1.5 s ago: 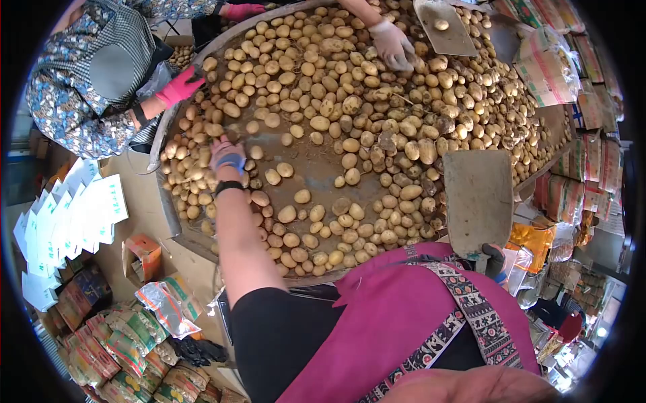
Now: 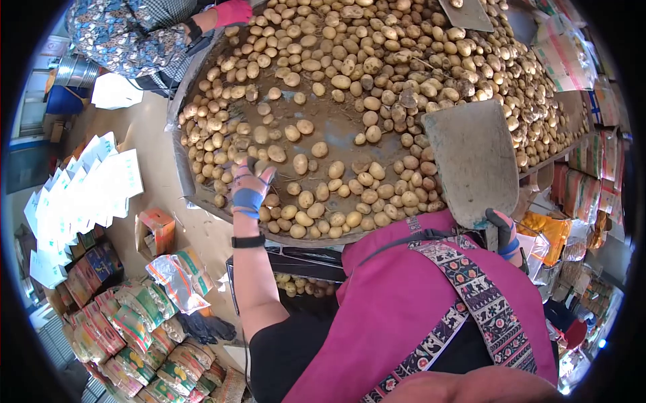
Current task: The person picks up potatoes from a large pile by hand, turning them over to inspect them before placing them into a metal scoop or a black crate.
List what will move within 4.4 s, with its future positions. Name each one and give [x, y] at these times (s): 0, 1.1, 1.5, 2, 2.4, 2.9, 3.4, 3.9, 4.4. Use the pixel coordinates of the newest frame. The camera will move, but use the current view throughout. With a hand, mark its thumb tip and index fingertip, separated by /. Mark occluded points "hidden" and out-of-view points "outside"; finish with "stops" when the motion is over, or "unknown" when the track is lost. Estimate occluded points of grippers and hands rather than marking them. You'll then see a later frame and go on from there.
metal scoop: [472, 163] [531, 162] [537, 174] [526, 175] [523, 170] [521, 139] stops
muddy round potato: hidden hidden hidden [426, 166] [484, 158] [492, 176] [474, 186] [495, 189] [481, 187]
left hand: [272, 174]/[255, 160] [388, 176]/[378, 149] [438, 192]/[445, 169] [432, 156]/[424, 146] [488, 169]/[481, 147] [485, 177]/[479, 159] [462, 165]/[458, 157] [495, 205]/[493, 169] [463, 168]/[460, 156]
right hand: [489, 213]/[482, 210] [532, 201]/[529, 194] [529, 219]/[530, 211] [521, 222]/[519, 215] [520, 217]/[519, 205] [502, 200]/[515, 157] [472, 205]/[475, 165] [492, 203]/[501, 172] [498, 190]/[499, 165]

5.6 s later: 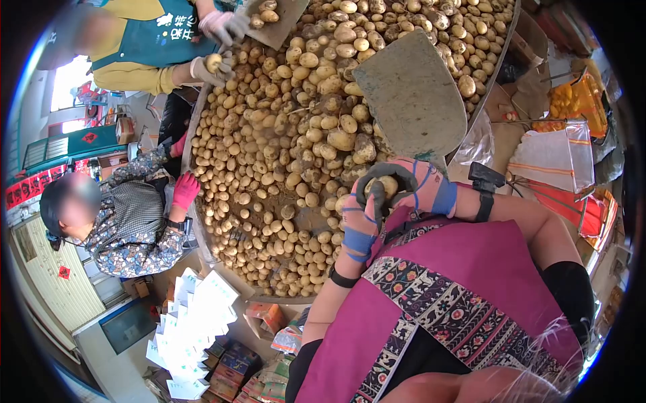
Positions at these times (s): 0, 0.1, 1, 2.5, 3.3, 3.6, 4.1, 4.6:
muddy round potato: [385, 186] [385, 192] [420, 199] [413, 221] [417, 222] hidden hidden hidden
dirt-patched yellow potato: hidden hidden [361, 156] [390, 196] [381, 199] [395, 202] [393, 221] [393, 222]
left hand: [371, 194]/[365, 176] [379, 199]/[370, 182] [366, 161]/[360, 145] [386, 195]/[378, 183] [369, 203]/[355, 183] [396, 216]/[380, 186] [373, 212]/[367, 197] [386, 227]/[379, 206]
right hand: [388, 204]/[374, 174] [393, 207]/[377, 180] [419, 187]/[407, 192] [396, 212]/[385, 180] [396, 201]/[379, 199] [404, 227]/[400, 187] [404, 243]/[390, 207] [399, 246]/[384, 205]

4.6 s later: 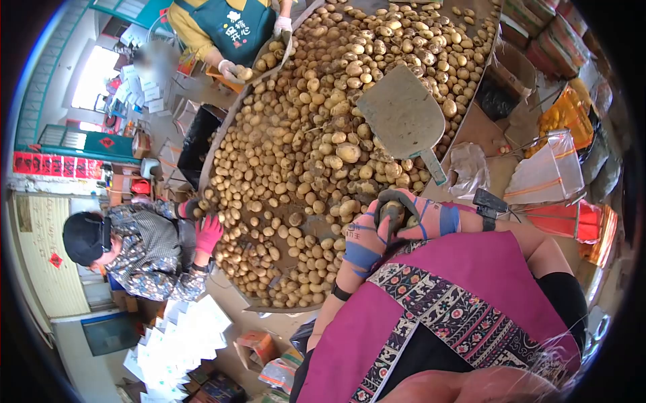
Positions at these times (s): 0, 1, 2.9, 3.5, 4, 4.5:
metal scoop: [402, 113] [402, 113] [402, 113] [402, 113] [402, 113] [441, 112]
muddy round potato: hidden [361, 249] [342, 261] hidden hidden hidden
dirt-patched yellow potato: [392, 212] hidden [318, 287] [290, 363] hidden hidden
left hand: [386, 215]/[379, 199] [345, 244]/[340, 233] [316, 296]/[318, 275] [296, 360]/[288, 363] [307, 308]/[290, 310] [360, 183]/[350, 168]
right hand: [398, 233]/[384, 195] [374, 262]/[353, 237] [347, 265]/[330, 258] [351, 265]/[341, 258] [399, 132]/[398, 107] [463, 132]/[458, 126]

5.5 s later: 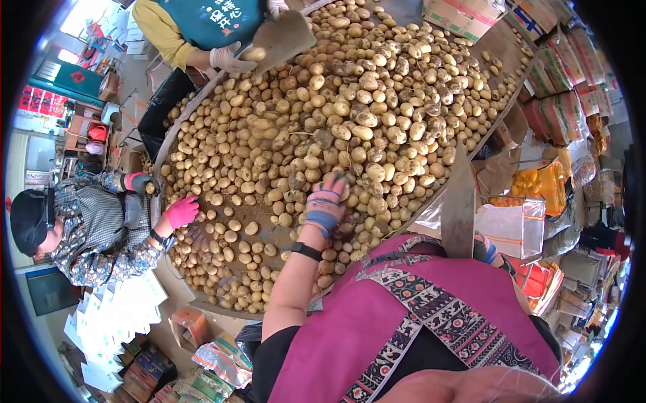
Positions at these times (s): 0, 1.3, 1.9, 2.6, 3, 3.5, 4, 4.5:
metal scoop: [458, 207] [432, 191] [455, 193] [445, 186] [481, 192] [503, 172] [512, 164] [510, 177]
large oval potato: hidden [440, 194] [459, 197] [450, 189] [480, 201] [499, 184] [508, 175] [508, 189]
left hand: [344, 207]/[344, 179] [318, 216]/[307, 195] [350, 256]/[349, 238] [337, 198]/[333, 177] [324, 151]/[314, 139] [368, 154]/[353, 135] [444, 140]/[445, 125] [472, 137]/[468, 128]
right hand: [463, 247]/[459, 237] [461, 230]/[456, 227] [474, 234]/[469, 236] [470, 228]/[463, 226] [491, 236]/[486, 237] [508, 218]/[504, 219] [515, 210]/[512, 209] [515, 221]/[512, 216]

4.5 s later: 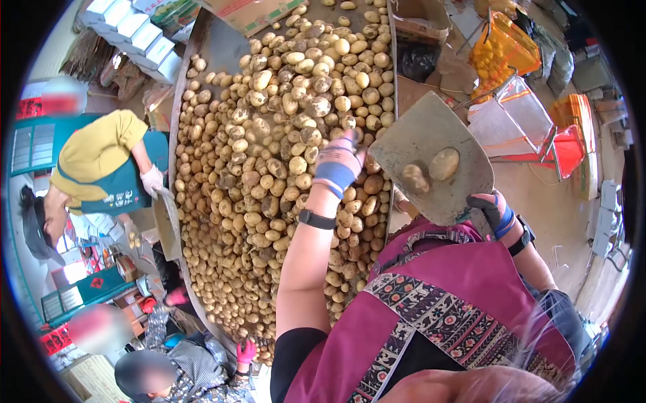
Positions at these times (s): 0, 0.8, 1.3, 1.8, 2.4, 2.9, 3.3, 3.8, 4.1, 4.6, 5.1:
metal scoop: [434, 159] [412, 184] [413, 192] [400, 204] [378, 228] [355, 266] [354, 263] [372, 244] [399, 231] [490, 176] [549, 164]
large oval potato: [444, 163] [431, 182] [423, 195] [417, 198] [391, 221] [371, 257] [368, 261] [376, 256] [381, 252] hidden hidden
knobby muddy potato: [415, 178] [428, 193] [400, 199] [392, 208] [367, 233] [347, 275] [348, 256] [368, 241] [414, 220] [496, 178] [556, 137]
round tan potato: hidden [408, 195] [426, 231] [419, 234] [407, 249] [387, 280] [383, 264] [400, 251] [399, 242] [491, 177] [546, 181]
oblong yellow potato: hidden hidden hidden hidden [308, 291] [369, 286] [354, 283] [373, 277] [386, 273] hidden hidden
left hand: [363, 149]/[355, 137] [318, 180]/[317, 162] [344, 264]/[332, 251] [331, 278]/[313, 267] [319, 293]/[301, 284] [307, 275]/[291, 266] [324, 306]/[299, 300] [395, 267]/[381, 243] [393, 270]/[376, 238] unknown
right hand: [472, 198]/[466, 192] [457, 216]/[443, 200] [459, 229]/[451, 225] [448, 230]/[444, 230] [424, 249]/[420, 250] [400, 273]/[394, 272] [397, 274]/[386, 263] [413, 264]/[405, 260] [443, 249]/[435, 244] [501, 214]/[499, 206] [549, 205]/[549, 199]

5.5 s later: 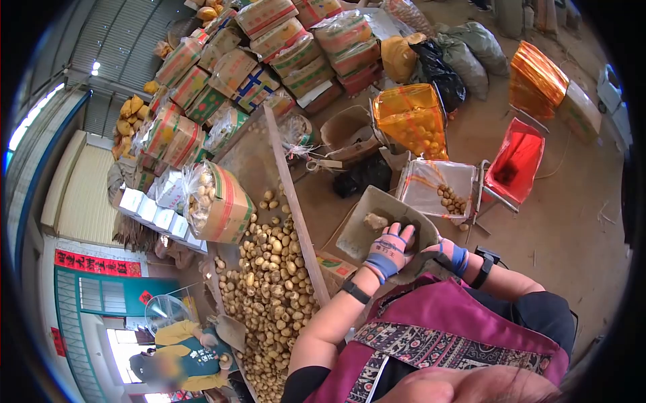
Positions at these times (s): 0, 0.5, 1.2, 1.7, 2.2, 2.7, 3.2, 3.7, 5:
metal scoop: [384, 230] [412, 224] [412, 243] [411, 248] [409, 250] [320, 325] [300, 374] [288, 370] [288, 370]
knobby muddy potato: [376, 221] [377, 234] [379, 257] hidden hidden hidden hidden hidden hidden
round tan potato: [415, 243] [406, 235] [371, 232] [347, 182] hidden hidden hidden hidden hidden
left hand: [412, 253]/[409, 227] [418, 252]/[403, 208] [364, 233]/[383, 229] [395, 210]/[321, 168] [372, 226]/[357, 206] [355, 355]/[345, 352] [349, 395]/[340, 395] outside/[324, 402] [302, 369]/[291, 367]
right hand: [439, 264]/[432, 248] [437, 256]/[427, 239] [433, 273]/[422, 247] [437, 280]/[434, 273] [437, 269]/[433, 268] [371, 314]/[366, 306] [333, 345]/[332, 344] [292, 330]/[271, 320] [326, 386]/[328, 382]

